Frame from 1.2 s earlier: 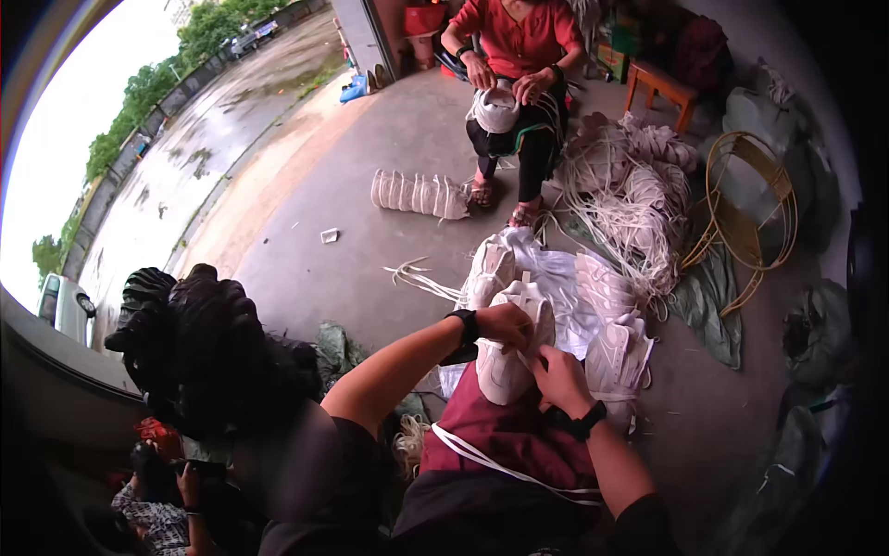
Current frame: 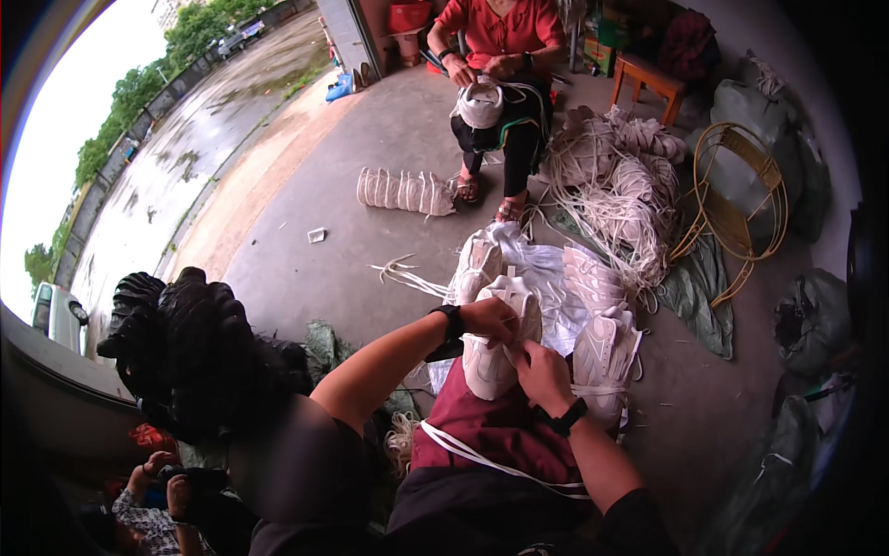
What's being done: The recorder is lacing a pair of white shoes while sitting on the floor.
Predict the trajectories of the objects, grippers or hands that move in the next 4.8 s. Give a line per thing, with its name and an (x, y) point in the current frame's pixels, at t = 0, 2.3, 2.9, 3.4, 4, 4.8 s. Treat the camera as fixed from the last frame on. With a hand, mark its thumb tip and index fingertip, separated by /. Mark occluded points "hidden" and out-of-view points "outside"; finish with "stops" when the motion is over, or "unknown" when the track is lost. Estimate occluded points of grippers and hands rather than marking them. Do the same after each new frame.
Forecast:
white sneaker: (497, 339) (500, 335) (503, 333) (529, 328) (581, 328) (629, 336)
white shoelace: (511, 350) (509, 348) (512, 344) (598, 365) (623, 368) (658, 374)
right hand: (521, 349)/(527, 356) (519, 344)/(525, 353) (526, 348)/(531, 349) (547, 336)/(566, 311) (590, 348)/(605, 325) (633, 357)/(650, 333)

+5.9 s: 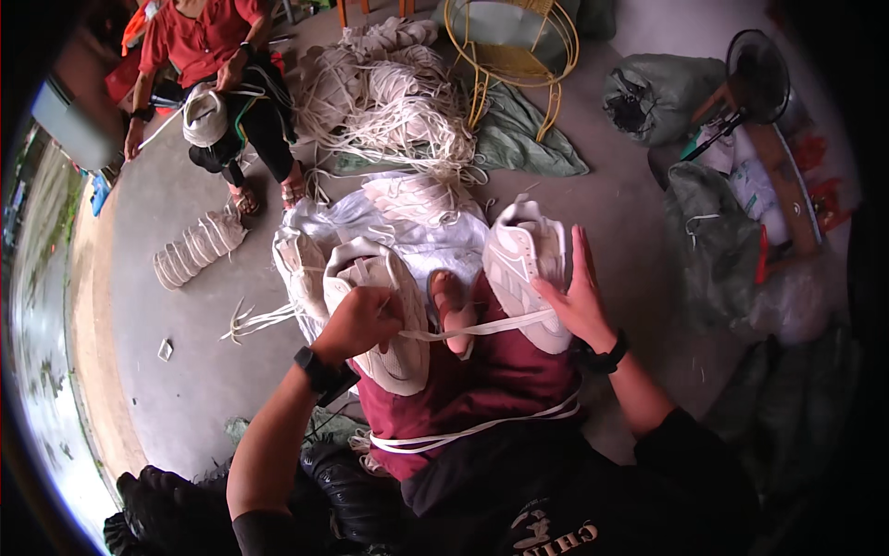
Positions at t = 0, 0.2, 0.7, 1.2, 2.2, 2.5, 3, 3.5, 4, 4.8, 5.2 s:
white sneaker: (381, 314) (384, 309) (458, 275) (516, 256) (510, 238) (528, 249) (549, 259) (557, 249) (566, 245) (578, 244) (544, 253)
white sneaker: (529, 275) (553, 278) (578, 269) (598, 270) stops
white shoelace: (472, 331) (482, 329) (543, 290) (581, 281) (571, 270) (584, 284) (609, 295) (592, 282) (593, 273) (587, 261) (563, 272)
left hand: (398, 323)/(402, 319) (404, 318)/(406, 314) (475, 276)/(475, 274) (526, 258)/(525, 256) (518, 253)/(518, 250) (531, 259)/(531, 257) (551, 265)/(550, 259) (562, 258)/(558, 253) (569, 252)/(566, 249) (584, 244)/(579, 245) (556, 253)/(553, 251)
right hand: (542, 278)/(582, 225) (554, 298)/(604, 241) (602, 271)/(644, 236) (637, 267)/(673, 242) (620, 290)/(643, 266) (632, 306)/(636, 310) (665, 316)/(666, 315) (613, 285)/(614, 285) (616, 278)/(618, 273) (597, 272)/(597, 273) (580, 267)/(575, 269)

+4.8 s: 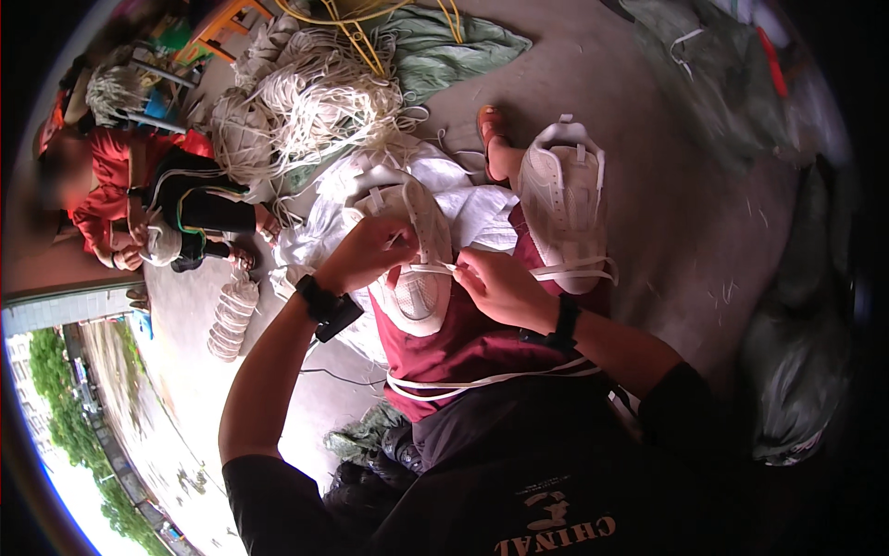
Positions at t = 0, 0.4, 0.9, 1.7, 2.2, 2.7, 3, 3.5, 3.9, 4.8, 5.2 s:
white sneaker: (408, 256) (370, 288) (357, 303) (358, 301) (361, 297) (361, 296) (361, 295) (364, 289) (375, 282) (385, 286) (387, 285)
white shoelace: (436, 267) (393, 308) (383, 316) (382, 314) (382, 312) (383, 311) (383, 317) (386, 309) (388, 305) (392, 296) (393, 303)
left hand: (417, 251)/(414, 252) (384, 281)/(382, 279) (375, 305)/(371, 298) (375, 304)/(374, 294) (376, 301)/(376, 293) (378, 298)/(375, 290) (378, 302)/(376, 297) (384, 296)/(382, 293) (394, 292)/(387, 291) (398, 287)/(399, 296) (403, 297)/(395, 302)
right hand: (461, 271)/(468, 267) (401, 303)/(404, 300) (398, 313)/(408, 311) (392, 310)/(406, 309) (395, 302)/(402, 240) (394, 303)/(397, 239) (393, 304)/(395, 237) (397, 302)/(399, 236) (406, 303)/(410, 233) (394, 279)/(401, 221) (407, 276)/(404, 226)

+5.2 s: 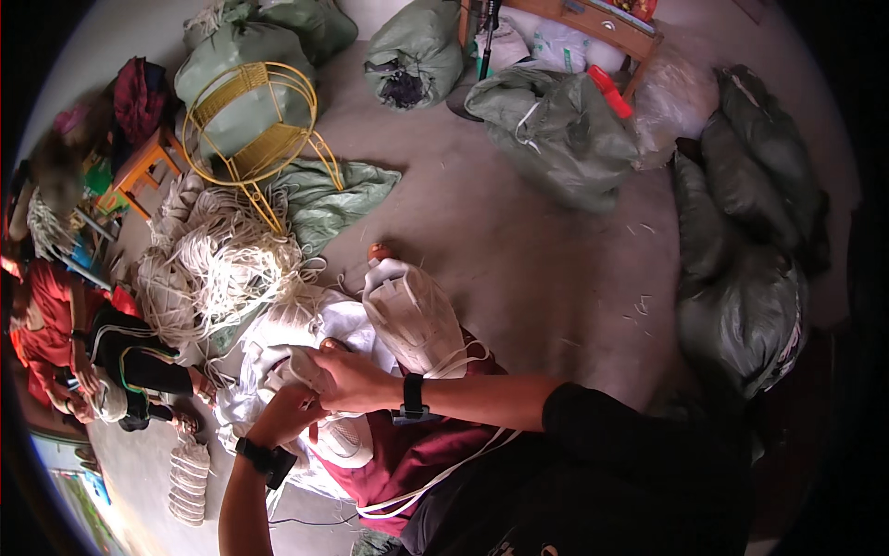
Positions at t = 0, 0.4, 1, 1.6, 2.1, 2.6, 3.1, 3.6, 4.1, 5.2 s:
white sneaker: (317, 403) (321, 402) (302, 414) (301, 417) (299, 416) (301, 412) (303, 411) stops
white shoelace: (325, 416) (326, 416) (314, 425) (315, 425) (302, 430) (259, 426) (312, 428) (258, 420) (312, 421) (306, 416)
left hand: (331, 409)/(327, 415) (331, 410)/(329, 416) (304, 404)/(304, 407) (305, 414)/(302, 413) (286, 417)/(285, 419) (196, 428)/(197, 428) (310, 417)/(305, 412) (202, 416)/(201, 414) (304, 412)/(302, 411) (286, 410)/(280, 404)
right hand: (327, 393)/(317, 360) (326, 395)/(314, 356) (313, 411)/(288, 362) (328, 425)/(332, 412) (329, 419)/(332, 413) (333, 415)/(335, 410) (334, 414)/(332, 410) (337, 409)/(338, 406) stops

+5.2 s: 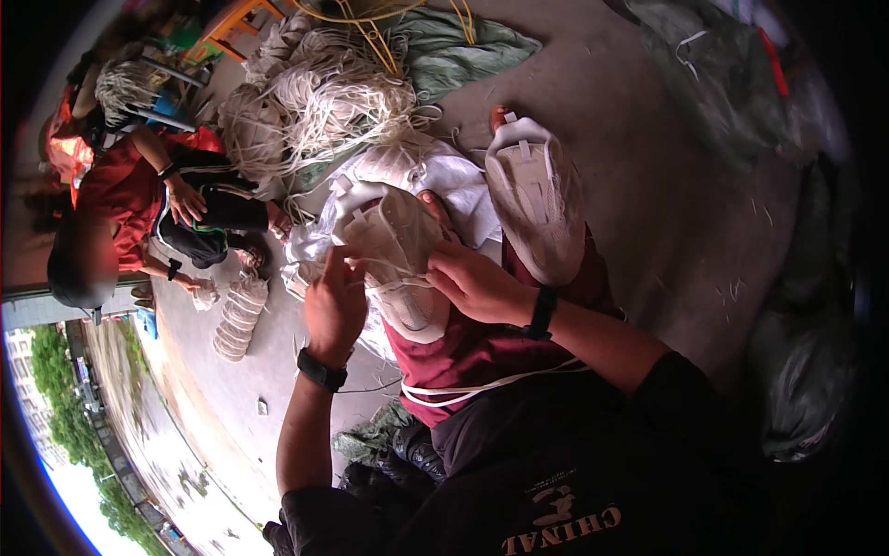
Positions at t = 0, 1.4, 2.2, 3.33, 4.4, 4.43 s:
white shoelace: (389, 275) (399, 276) (402, 275) (373, 283) (391, 284) (392, 283)
left hand: (365, 262)/(360, 253) (405, 278)/(383, 264) (397, 280)/(384, 264) (345, 285)/(347, 295) (400, 288)/(401, 261) (399, 286)/(401, 263)
right hand: (436, 275)/(439, 270) (429, 278)/(426, 283) (433, 280)/(430, 251) (408, 280)/(421, 216) stops

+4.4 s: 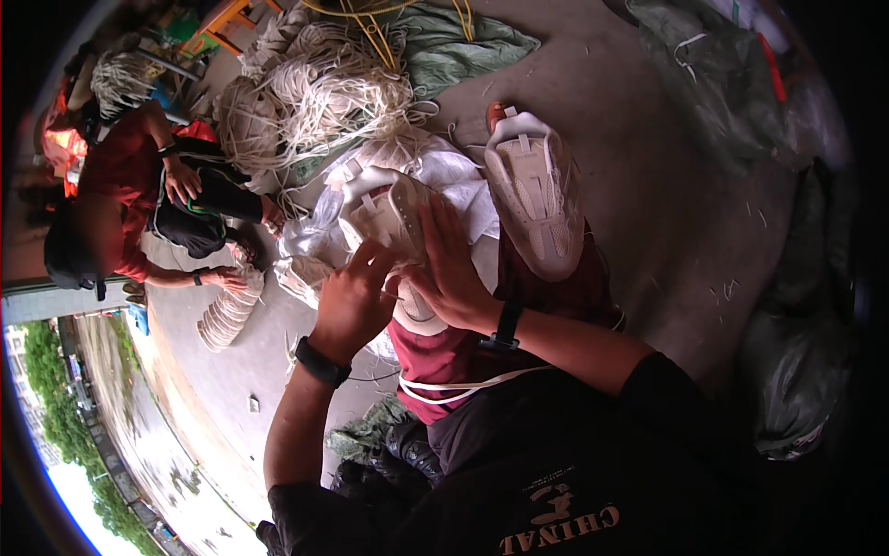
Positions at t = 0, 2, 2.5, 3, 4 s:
white shoelace: (397, 272) (399, 272) (384, 270) (391, 287) (388, 322)
left hand: (405, 275)/(408, 251) (392, 261)/(385, 252) (375, 264)/(369, 264) (395, 315)/(400, 315) (376, 308)/(369, 301)
right hand: (409, 268)/(429, 202) (418, 267)/(437, 198) (428, 261)/(431, 201) (440, 280)/(417, 241) (422, 322)/(436, 309)

